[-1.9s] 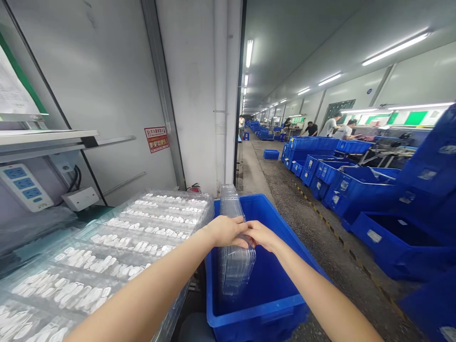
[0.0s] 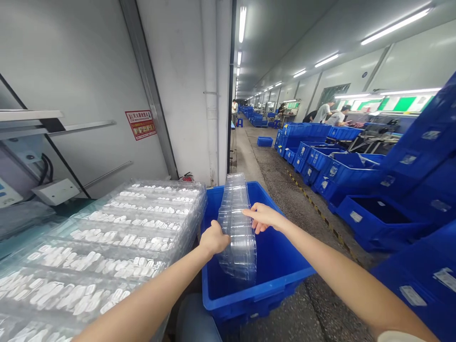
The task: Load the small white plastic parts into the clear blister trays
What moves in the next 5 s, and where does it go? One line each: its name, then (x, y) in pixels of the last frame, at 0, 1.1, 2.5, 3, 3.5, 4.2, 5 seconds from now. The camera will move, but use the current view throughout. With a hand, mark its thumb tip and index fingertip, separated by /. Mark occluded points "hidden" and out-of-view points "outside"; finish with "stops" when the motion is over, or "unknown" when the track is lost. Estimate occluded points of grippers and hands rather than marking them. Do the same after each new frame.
clear blister tray: (228, 226) (196, 224) (217, 224) (290, 191) (211, 182) (120, 244) (134, 241)
stack of empty clear blister trays: (241, 234) (287, 224) (278, 226) (219, 244) (219, 244) (219, 244) hidden
left hand: (226, 239)/(220, 230) (171, 237)/(165, 229) (217, 236)/(212, 227) (249, 331)/(244, 267) (2, 286)/(71, 255) outside outside
right hand: (242, 210)/(247, 219) (308, 196)/(312, 202) (295, 193)/(297, 189) (283, 152)/(276, 150) unknown

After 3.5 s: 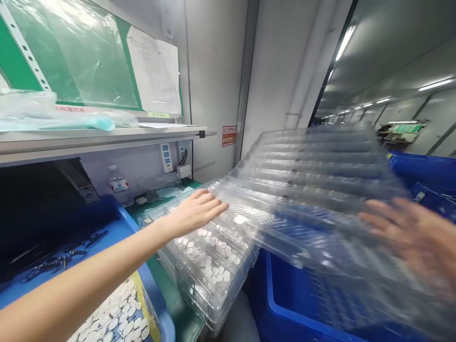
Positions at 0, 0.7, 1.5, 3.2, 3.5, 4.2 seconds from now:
clear blister tray: (306, 195) (223, 214) (228, 217) stops
pile of black plastic scraps: (50, 258) (50, 258) (50, 258) hidden outside outside
left hand: (213, 208)/(227, 208) (142, 211)/(141, 203) (141, 208)/(143, 203) unknown

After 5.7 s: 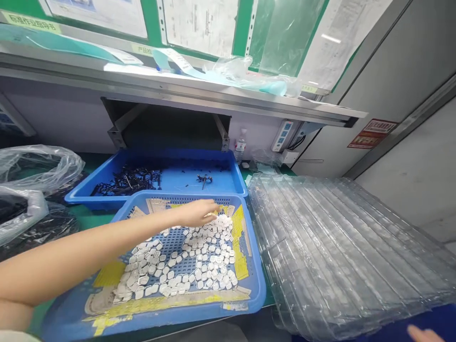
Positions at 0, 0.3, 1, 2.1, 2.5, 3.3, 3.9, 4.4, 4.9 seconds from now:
handful of small white plastic parts: hidden (209, 241) hidden (219, 259) stops
left hand: (219, 214)/(222, 212) (219, 236)/(223, 225) unknown

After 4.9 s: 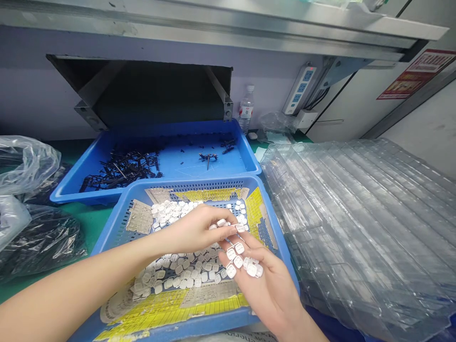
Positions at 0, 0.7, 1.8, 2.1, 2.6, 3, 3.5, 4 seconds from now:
handful of small white plastic parts: (241, 258) (240, 259) (233, 250) (226, 250) (243, 263) (241, 262) (234, 257) (235, 263)
left hand: (238, 228)/(239, 234) (238, 230)/(239, 236) (220, 191)/(240, 230) (226, 201)/(239, 225) (242, 232)/(253, 229) (234, 211)/(251, 219) (223, 193)/(237, 217) (232, 206)/(239, 228)
right hand: (244, 245)/(236, 220) (240, 246)/(236, 223) (242, 234)/(236, 240) (226, 241)/(223, 248) (242, 232)/(236, 239) (237, 236)/(234, 240) (234, 243)/(235, 246) (230, 237)/(224, 243)

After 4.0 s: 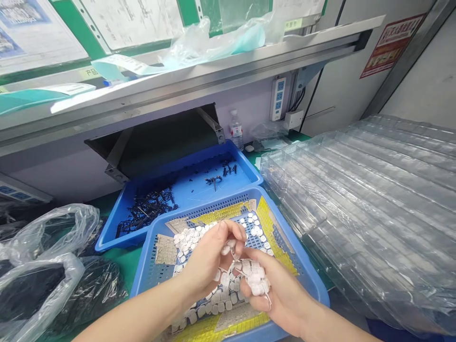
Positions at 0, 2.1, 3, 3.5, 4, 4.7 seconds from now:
handful of small white plastic parts: hidden (267, 258) (242, 256) (244, 263) (231, 262) (227, 255)
left hand: (232, 221)/(243, 239) (279, 279)/(281, 261) (256, 240)/(257, 257) (242, 221)/(241, 233) (231, 214)/(234, 223) (220, 207)/(222, 215)
right hand: (241, 250)/(238, 257) outside (255, 242)/(252, 243) (259, 239)/(240, 236) (241, 252)/(235, 258) (259, 266)/(262, 265)

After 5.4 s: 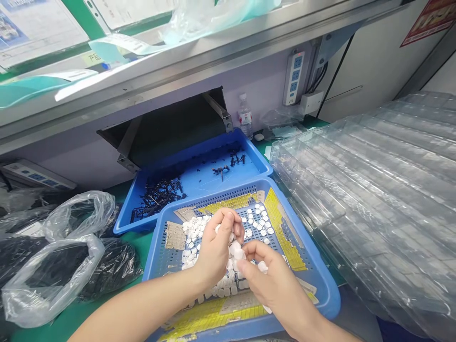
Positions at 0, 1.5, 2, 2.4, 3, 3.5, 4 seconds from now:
handful of small white plastic parts: (239, 253) (240, 258) (239, 258) (240, 257) (249, 266) (251, 261) (249, 254)
left hand: (234, 212)/(239, 224) (239, 221)/(244, 232) (238, 215)/(243, 227) (234, 212)/(238, 221) (231, 203)/(238, 216) (237, 216)/(245, 234) (248, 218)/(249, 238)
right hand: (236, 258)/(241, 262) (233, 257)/(238, 266) (235, 255)/(242, 264) (236, 251)/(241, 264) (243, 244)/(245, 255) (234, 255)/(227, 242) (242, 247)/(239, 249)

